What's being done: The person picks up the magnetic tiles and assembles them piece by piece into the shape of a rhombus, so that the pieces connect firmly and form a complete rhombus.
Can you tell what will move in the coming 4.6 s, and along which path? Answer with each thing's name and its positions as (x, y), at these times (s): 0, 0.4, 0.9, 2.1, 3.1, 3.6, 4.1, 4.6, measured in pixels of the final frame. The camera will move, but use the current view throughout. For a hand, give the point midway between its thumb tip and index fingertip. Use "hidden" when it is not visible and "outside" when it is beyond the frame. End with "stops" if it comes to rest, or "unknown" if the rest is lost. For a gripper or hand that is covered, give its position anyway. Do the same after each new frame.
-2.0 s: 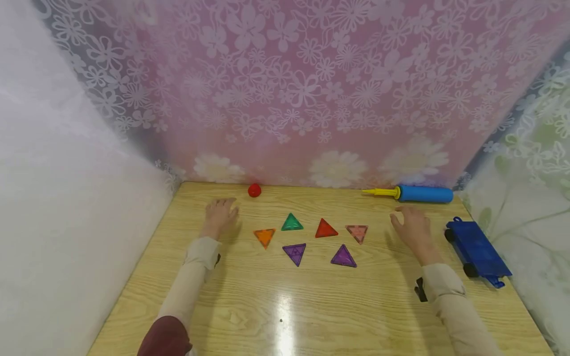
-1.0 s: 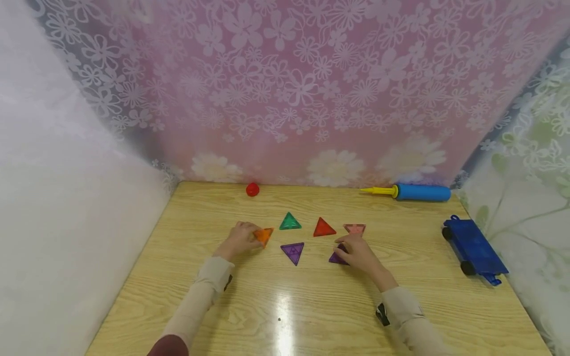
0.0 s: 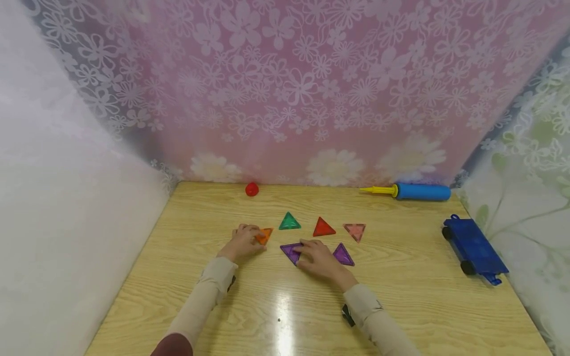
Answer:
orange triangular magnetic tile: (264, 235) (264, 236) (264, 239) (266, 249) (269, 252) (276, 254) (280, 255) (281, 256)
purple triangular magnetic tile: (292, 251) (293, 251) (294, 254) (298, 260) (301, 259) (301, 259) (299, 257) (296, 257)
left hand: (272, 242) (272, 242) (272, 246) (274, 252) (279, 255) (286, 255) (292, 255) (293, 256)

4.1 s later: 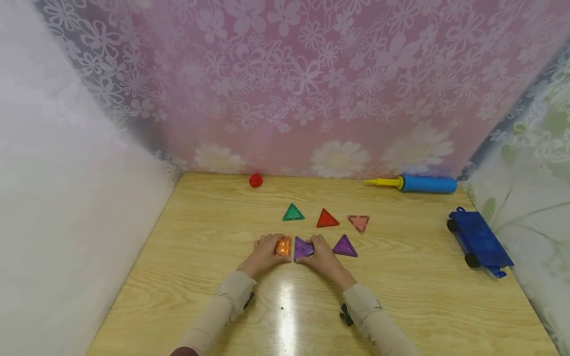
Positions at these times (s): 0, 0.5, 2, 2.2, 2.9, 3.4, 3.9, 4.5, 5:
purple triangular magnetic tile: (303, 248) (300, 249) (298, 254) (298, 254) (297, 254) stops
right hand: (307, 251) (304, 252) (304, 253) (303, 254) (303, 254) (302, 240) (301, 228) (297, 226) (299, 231)

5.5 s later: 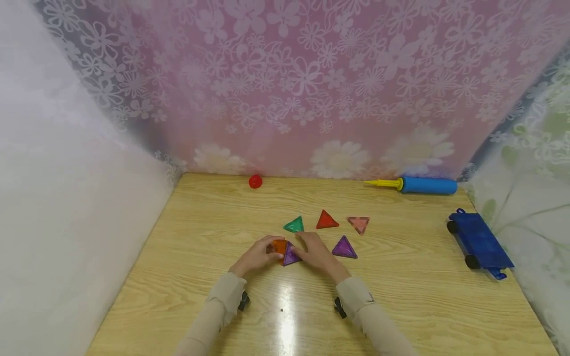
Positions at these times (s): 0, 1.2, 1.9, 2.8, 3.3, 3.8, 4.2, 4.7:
green triangular magnetic tile: (295, 225) (298, 232) (302, 233) (300, 239) (298, 239) stops
right hand: (300, 240) (308, 231) (309, 233) (310, 238) (307, 234) (303, 238) (299, 240) (297, 240)

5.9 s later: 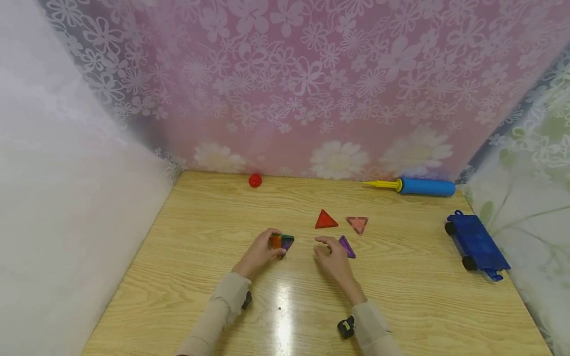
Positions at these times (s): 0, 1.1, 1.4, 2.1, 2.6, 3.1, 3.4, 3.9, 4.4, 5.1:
orange triangular magnetic tile: (276, 243) (265, 236) stops
purple triangular magnetic tile: (286, 245) (275, 238) stops
green triangular magnetic tile: (286, 237) (275, 232) stops
purple triangular magnetic tile: (346, 246) (336, 248) (325, 250) (316, 251) (317, 251) (316, 252) (307, 254) stops
red triangular magnetic tile: (325, 221) (325, 221) (325, 221) (325, 221) (325, 221) (324, 220) (324, 226) (325, 232) (327, 232) (329, 240)
left hand: (289, 241) (278, 234) (280, 235) (287, 232) (318, 259) (320, 262) (310, 258) (310, 252) stops
right hand: (320, 243) (341, 245) (329, 247) (326, 247) (334, 236) (331, 231) (334, 234) (335, 237) (332, 232) (331, 240)

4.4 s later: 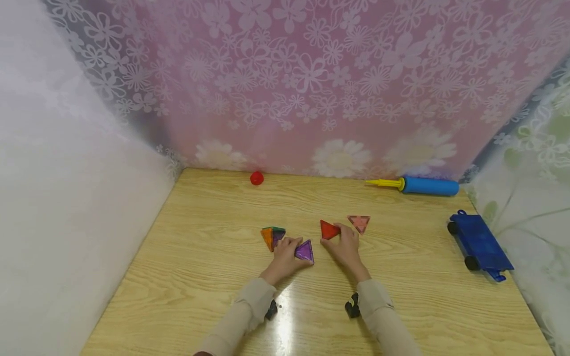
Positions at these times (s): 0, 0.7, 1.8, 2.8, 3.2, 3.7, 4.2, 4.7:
red triangular magnetic tile: (329, 230) (330, 239) (321, 248) stops
pink triangular magnetic tile: (360, 222) (360, 222) (360, 222) (360, 222) (360, 222) (359, 221) (353, 225) (346, 232)
right hand: (334, 231) (333, 239) (324, 249) (323, 250) (327, 245) (354, 230) (354, 233) (353, 235)

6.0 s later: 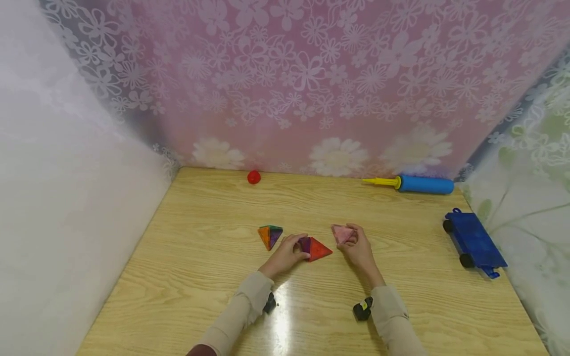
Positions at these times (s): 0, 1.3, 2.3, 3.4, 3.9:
pink triangular magnetic tile: (342, 234) (327, 238) (324, 238) stops
right hand: (348, 234) (334, 235) (325, 238) stops

